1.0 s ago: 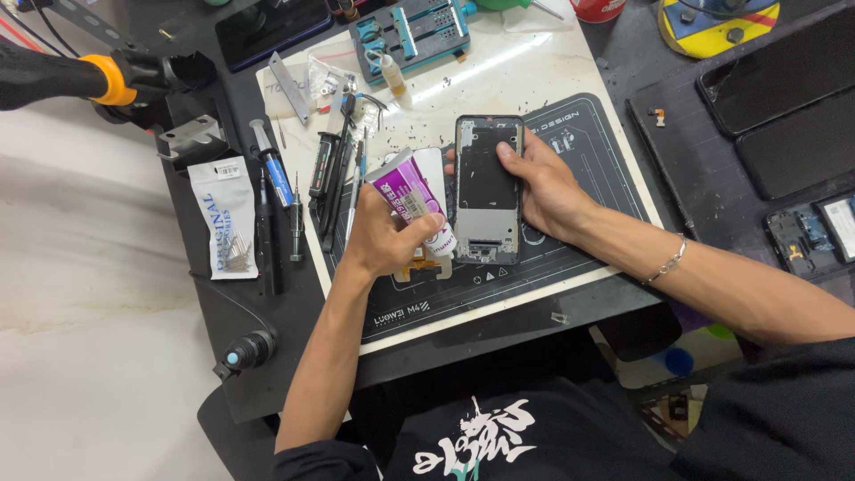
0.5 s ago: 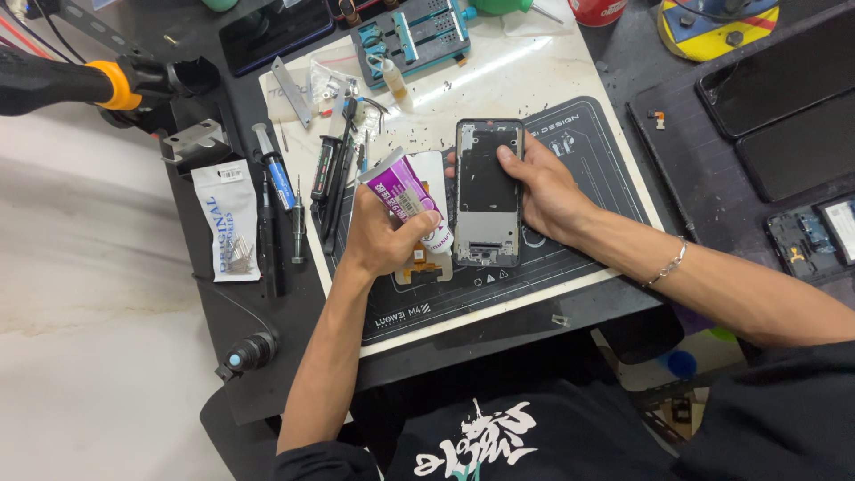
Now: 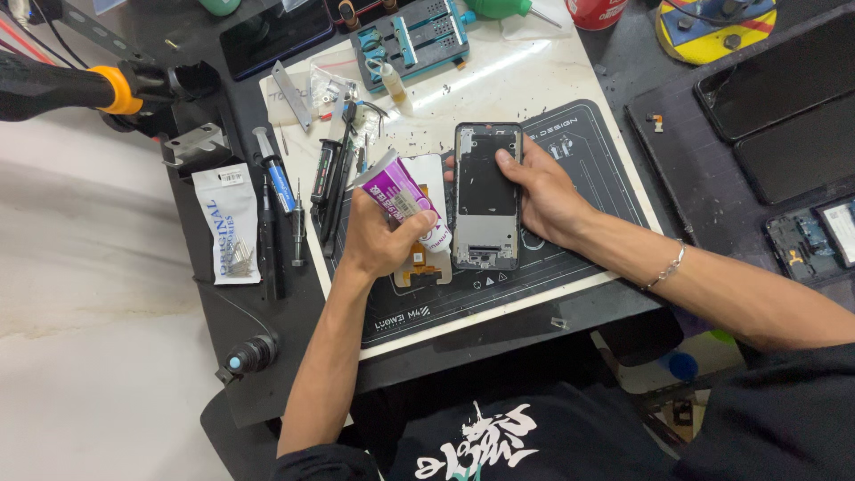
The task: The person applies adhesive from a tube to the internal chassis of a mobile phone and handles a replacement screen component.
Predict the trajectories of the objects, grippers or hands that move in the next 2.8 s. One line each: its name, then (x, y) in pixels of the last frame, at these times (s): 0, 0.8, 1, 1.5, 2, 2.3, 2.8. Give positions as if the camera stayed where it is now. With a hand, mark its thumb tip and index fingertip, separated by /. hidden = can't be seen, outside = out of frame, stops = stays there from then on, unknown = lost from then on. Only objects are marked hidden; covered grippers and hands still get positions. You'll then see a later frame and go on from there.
purple and white adhesive tube: (405, 200) (398, 191) (397, 190) (393, 187) (347, 161) (346, 156) (365, 170)
black and silver phone chassis: (488, 196) (487, 195) (487, 196) (487, 197) (497, 180) (504, 165) (497, 163)
left hand: (429, 216)/(428, 205) (424, 198)/(424, 192) (425, 196)/(427, 192) (419, 190)/(419, 186) (359, 157)/(369, 150) (335, 149)/(369, 143) (349, 164)/(385, 160)
right hand: (497, 152)/(474, 141) (497, 149)/(474, 139) (497, 150)/(474, 140) (496, 150)/(475, 139) (515, 132)/(490, 123) (529, 117)/(505, 108) (506, 140)/(504, 108)

